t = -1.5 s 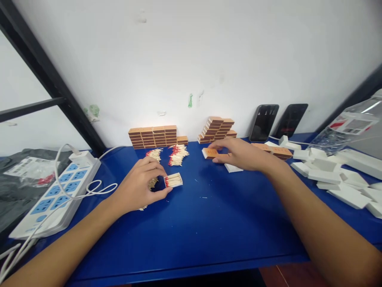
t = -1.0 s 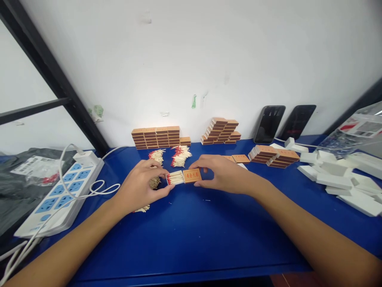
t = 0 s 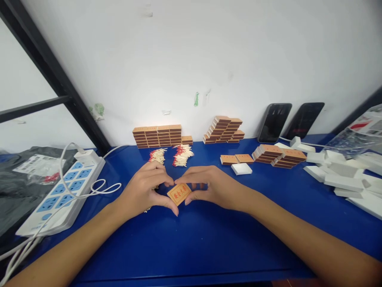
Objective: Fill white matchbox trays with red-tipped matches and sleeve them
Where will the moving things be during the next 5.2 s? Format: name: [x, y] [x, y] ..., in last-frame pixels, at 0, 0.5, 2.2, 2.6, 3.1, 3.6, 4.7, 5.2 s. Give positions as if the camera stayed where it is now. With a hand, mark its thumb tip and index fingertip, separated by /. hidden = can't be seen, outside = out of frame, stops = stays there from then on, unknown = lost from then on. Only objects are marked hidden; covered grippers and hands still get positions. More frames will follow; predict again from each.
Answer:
orange matchbox sleeve: [179, 193] [184, 180] [240, 151] stops
orange matchbox sleeve: [228, 159] [228, 159] [228, 159] [228, 159] [224, 159] [220, 161] [204, 156] [204, 156]
white matchbox tray: [242, 169] [242, 169] [242, 169] [242, 169] [242, 169] [242, 169] [205, 191] [171, 187]
left hand: [180, 216]/[172, 189] [178, 191]/[175, 178] [175, 186]/[173, 179] [175, 186]/[174, 179] [189, 190]/[186, 185] [187, 171]/[184, 169] [191, 197]/[186, 178] [181, 200]/[174, 183]
right hand: [182, 206]/[173, 189] [189, 186]/[186, 172] unknown

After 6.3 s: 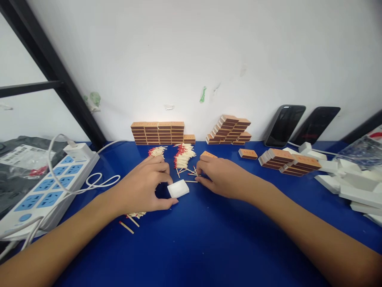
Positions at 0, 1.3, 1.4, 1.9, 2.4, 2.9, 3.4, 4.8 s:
a few red-tipped matches: [191, 181] [188, 181] [188, 180] [196, 162] [194, 169] [196, 168] [182, 181] [178, 187]
right hand: [199, 176]/[201, 176] [194, 181]/[198, 182] [194, 180]/[198, 183] [201, 162]/[204, 166] [196, 170]/[203, 173] [203, 169]/[205, 172] [196, 180]/[195, 185] [190, 185]/[191, 192]

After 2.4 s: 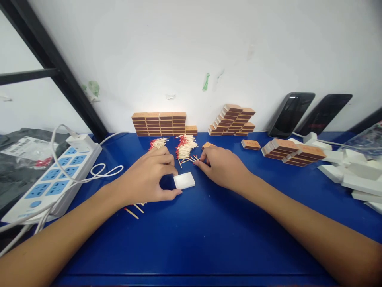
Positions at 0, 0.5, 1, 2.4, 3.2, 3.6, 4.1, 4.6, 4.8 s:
a few red-tipped matches: [195, 159] [198, 159] [183, 171] [180, 177] [182, 181] stops
right hand: [198, 160]/[204, 164] [205, 159]/[207, 162] [197, 170]/[196, 175] [191, 175]/[193, 182] [195, 166]/[195, 169] [202, 162]/[203, 166] [202, 164]/[203, 169] [192, 163]/[191, 164] [190, 163]/[190, 164]

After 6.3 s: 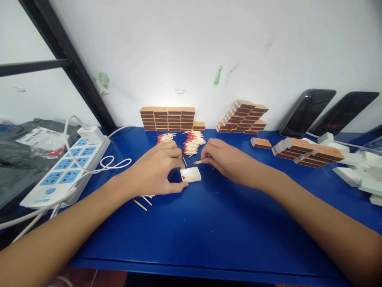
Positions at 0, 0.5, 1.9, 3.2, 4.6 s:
a few red-tipped matches: [199, 162] [190, 175] [191, 180] hidden hidden
red-tipped match: hidden hidden [191, 157] [189, 168] hidden
right hand: [204, 159]/[205, 164] [197, 172]/[196, 177] [197, 156]/[198, 158] [200, 165]/[199, 169] [191, 159]/[195, 163]

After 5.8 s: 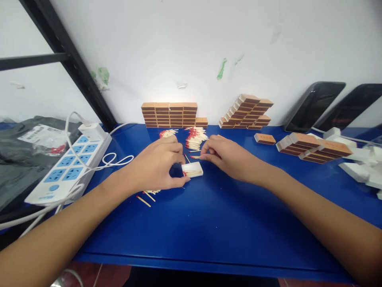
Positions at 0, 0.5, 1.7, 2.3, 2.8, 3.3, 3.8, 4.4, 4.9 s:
red-tipped match: [196, 157] [191, 169] hidden hidden hidden hidden hidden hidden hidden
red-tipped match: hidden hidden hidden [192, 153] [193, 153] [196, 154] [197, 153] [196, 155] [192, 168]
right hand: [202, 155]/[204, 159] [196, 166]/[196, 170] [199, 151]/[196, 151] [195, 153]/[202, 155] [195, 155]/[199, 153] [200, 153]/[202, 157] [201, 152]/[203, 154] [202, 155]/[204, 158] [197, 164]/[199, 166]

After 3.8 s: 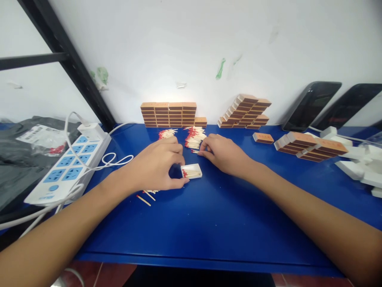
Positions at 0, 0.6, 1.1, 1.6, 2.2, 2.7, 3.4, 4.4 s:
red-tipped match: [196, 152] [195, 155] [191, 168] hidden hidden hidden hidden hidden
red-tipped match: hidden hidden hidden hidden hidden [191, 152] [196, 155] [192, 167]
right hand: [200, 152]/[202, 154] [201, 154]/[203, 158] [196, 163]/[199, 165] [196, 149]/[196, 148] [197, 151]/[196, 153] [195, 152]/[196, 154] [202, 153]/[203, 156] [197, 156]/[196, 157]

